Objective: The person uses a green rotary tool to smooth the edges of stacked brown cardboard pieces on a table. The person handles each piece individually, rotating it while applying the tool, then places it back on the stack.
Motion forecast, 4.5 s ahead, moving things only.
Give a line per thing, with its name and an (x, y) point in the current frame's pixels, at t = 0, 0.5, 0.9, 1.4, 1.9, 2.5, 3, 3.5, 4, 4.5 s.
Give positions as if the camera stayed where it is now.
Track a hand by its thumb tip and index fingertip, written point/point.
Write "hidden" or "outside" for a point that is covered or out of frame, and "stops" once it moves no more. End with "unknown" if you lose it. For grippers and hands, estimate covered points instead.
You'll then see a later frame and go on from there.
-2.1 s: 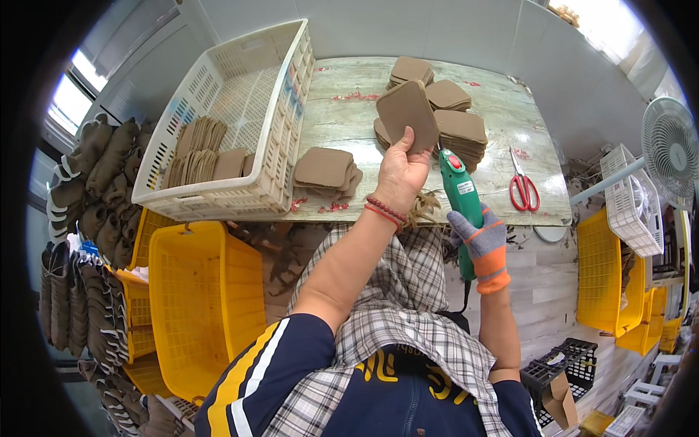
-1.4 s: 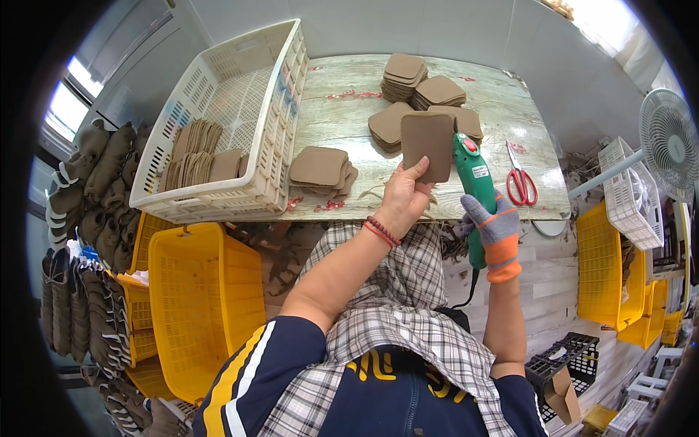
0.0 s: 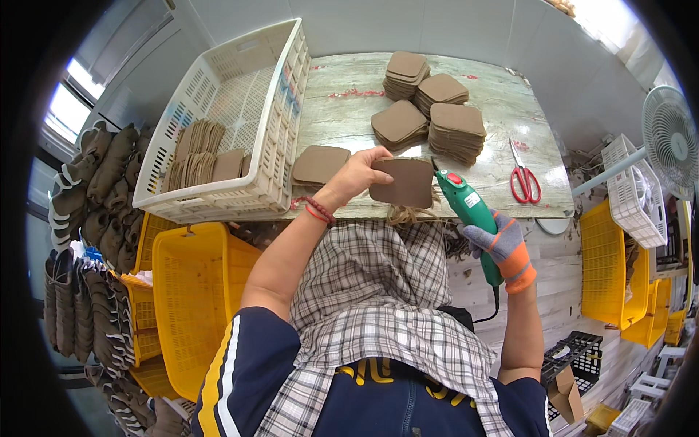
green electric cutting tool: (469, 208) (459, 217) (452, 215) (448, 204) (460, 207) (461, 193) (469, 191) (478, 183) (483, 200) (458, 210)
brown rounded cardboard piece: (402, 182) (388, 183) (395, 198) (335, 168) (318, 164) stops
brown rounded cardboard piece: (399, 120) (399, 120) (399, 120) (399, 120) (405, 116) (394, 114) (412, 125) (428, 149) (417, 156) (399, 180)
left hand: (392, 176)/(396, 166) (385, 167)/(386, 160) (398, 187)/(400, 179) (333, 153)/(334, 141) (394, 128)/(379, 117) (394, 123)/(388, 114) (411, 132)/(405, 122) (425, 158)/(424, 144) (404, 162)/(410, 144) (388, 184)/(398, 166)
right hand: (466, 230)/(471, 223) (458, 242)/(462, 232) (450, 240)/(456, 230) (443, 228)/(447, 218) (452, 229)/(459, 221) (452, 213)/(461, 210) (459, 212)/(465, 206) (465, 203)/(473, 199) (477, 224)/(481, 218) (451, 235)/(461, 220)

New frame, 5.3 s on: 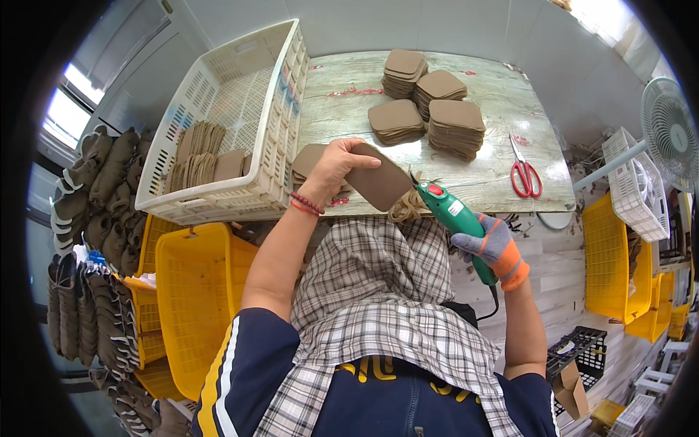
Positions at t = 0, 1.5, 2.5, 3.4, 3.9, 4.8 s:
green electric cutting tool: (455, 215) (456, 206) (467, 192) (480, 181) (482, 204) (466, 213)
brown rounded cardboard piece: (379, 177) (319, 159) stops
brown rounded cardboard piece: (394, 116) (394, 116) (404, 116) (432, 155) (418, 156) (389, 175)
left hand: (379, 163)/(377, 156) (381, 117)/(374, 98) (408, 127)/(402, 118) (432, 164)/(430, 152) (407, 165)/(413, 148) (386, 160)/(380, 156)
right hand: (454, 239)/(457, 232) (450, 224)/(458, 216) (456, 212)/(465, 206) (469, 200)/(476, 196) (476, 228)/(483, 218) (463, 235)/(467, 229)

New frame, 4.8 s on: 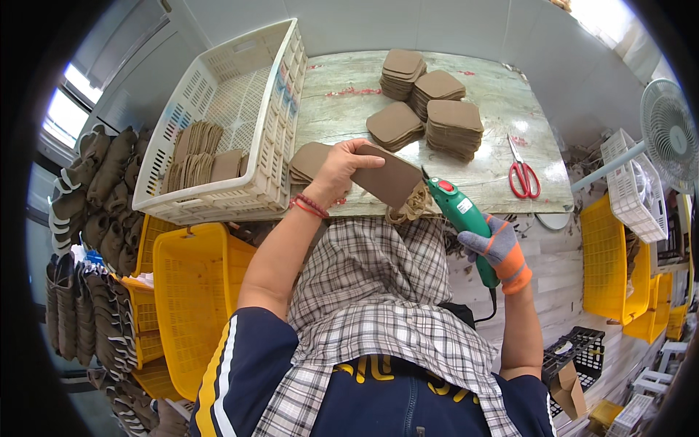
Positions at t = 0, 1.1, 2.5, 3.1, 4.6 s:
green electric cutting tool: (463, 214) (448, 202) (480, 193) (466, 199) (467, 181)
brown rounded cardboard piece: (387, 176) (401, 202) (318, 159) (314, 164) (314, 164)
brown rounded cardboard piece: (393, 121) (393, 121) (393, 121) (400, 117) (412, 135)
left hand: (383, 161)/(378, 156) (407, 191)/(409, 179) (310, 146)/(315, 142) (389, 130)/(376, 114) (417, 142)/(414, 131)
right hand: (461, 237)/(465, 230) (445, 226)/(451, 215) (470, 213)/(476, 206) (459, 217)/(466, 214) (456, 201)/(464, 199)

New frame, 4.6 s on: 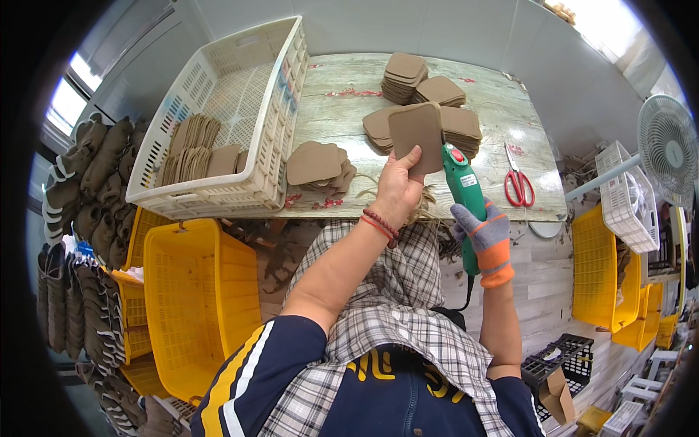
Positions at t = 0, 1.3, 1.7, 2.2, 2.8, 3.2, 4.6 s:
green electric cutting tool: (465, 187) (476, 216) (470, 211) (469, 213) (459, 223) (450, 217) (459, 202)
brown rounded cardboard piece: (416, 139) (412, 160) (415, 181) (406, 190) (395, 188) (395, 203) (317, 160)
left hand: (417, 146)/(414, 135) (401, 169)/(406, 148) (407, 186)/(413, 168) (397, 190)/(404, 179) (395, 173)/(397, 164) (399, 192)/(403, 183) (391, 137)/(386, 130)
right hand: (454, 206)/(461, 204) (469, 240)/(475, 230) (461, 234)/(471, 223) (463, 236)/(468, 225) (455, 246)/(460, 235) (447, 242)/(453, 232) (450, 221)/(457, 218)

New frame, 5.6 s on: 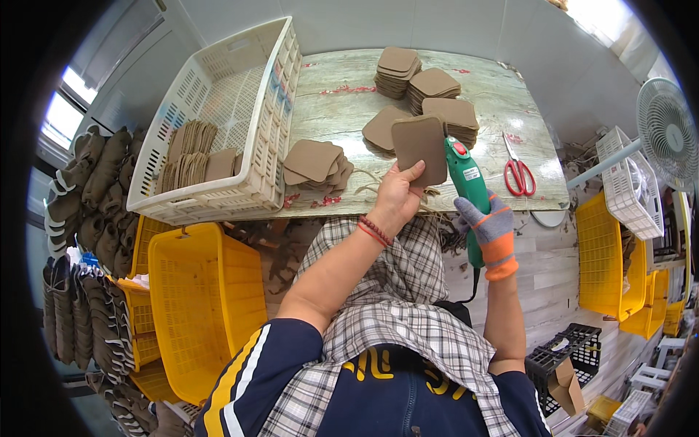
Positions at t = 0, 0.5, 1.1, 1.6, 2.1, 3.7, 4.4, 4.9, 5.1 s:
green electric cutting tool: (469, 180) (480, 201) (465, 202) (462, 216) (454, 217) (455, 193) (459, 186) (473, 174) (479, 182)
brown rounded cardboard piece: (421, 152) (411, 159) (411, 191) (387, 174) (396, 191) (308, 158) stops
brown rounded cardboard piece: (382, 127) (382, 127) (382, 127) (382, 127) (382, 127) (386, 120) (402, 125) (424, 150) (419, 152)
left hand: (420, 160)/(419, 148) (401, 168)/(406, 151) (398, 197)/(410, 180) (385, 158)/(386, 151) (397, 179)/(400, 169) (388, 131)/(382, 122) (402, 137)/(399, 129) (420, 163)/(421, 151) (414, 165)/(416, 153)
right hand: (458, 200)/(464, 195) (473, 225)/(480, 217) (457, 225)/(464, 215) (461, 239)/(464, 230) (452, 239)/(457, 233) (447, 211)/(456, 208) (448, 207)/(457, 202) (461, 194)/(469, 194) (469, 204)/(476, 201)

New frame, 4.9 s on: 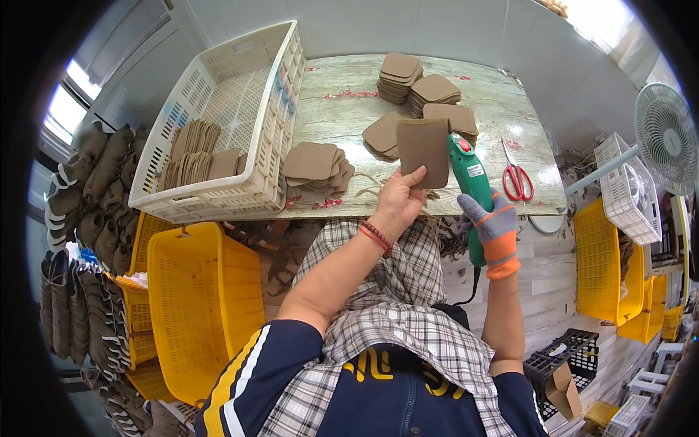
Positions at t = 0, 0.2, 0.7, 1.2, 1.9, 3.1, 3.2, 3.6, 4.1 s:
green electric cutting tool: (472, 178) (477, 186) (464, 210) (459, 203) (451, 223) (457, 207) (460, 211) (456, 199) (456, 194)
brown rounded cardboard piece: (424, 154) (419, 156) (400, 163) (407, 190) (382, 189) (307, 160) stops
brown rounded cardboard piece: (382, 132) (382, 132) (382, 132) (382, 132) (382, 132) (382, 132) (405, 125) (400, 116) (392, 119)
left hand: (420, 167)/(421, 156) (414, 169)/(416, 157) (387, 171)/(394, 153) (393, 195)/(401, 180) (382, 174)/(383, 167) (379, 136)/(364, 118) (384, 140)/(368, 126) (388, 136)/(377, 130) (404, 137)/(397, 129)
right hand: (460, 197)/(467, 197) (467, 207)/(475, 205) (458, 233)/(469, 221) (452, 226)/(460, 218) (449, 245)/(454, 237) (452, 226)/(459, 222) (453, 227)/(460, 225) (448, 217)/(456, 215) (444, 214)/(454, 209)

